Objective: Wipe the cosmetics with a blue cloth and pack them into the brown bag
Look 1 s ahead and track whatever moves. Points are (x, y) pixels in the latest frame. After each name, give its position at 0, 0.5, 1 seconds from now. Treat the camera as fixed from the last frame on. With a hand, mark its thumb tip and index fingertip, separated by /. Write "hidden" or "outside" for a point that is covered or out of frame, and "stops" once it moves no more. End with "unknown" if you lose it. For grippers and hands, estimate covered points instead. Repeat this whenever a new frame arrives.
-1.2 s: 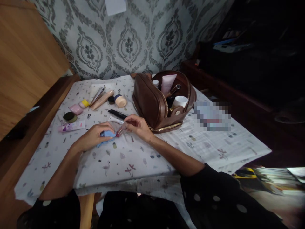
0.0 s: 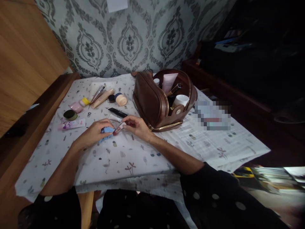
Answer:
left hand: (114, 131)/(114, 133) (117, 128)/(119, 125) (115, 134)/(117, 131)

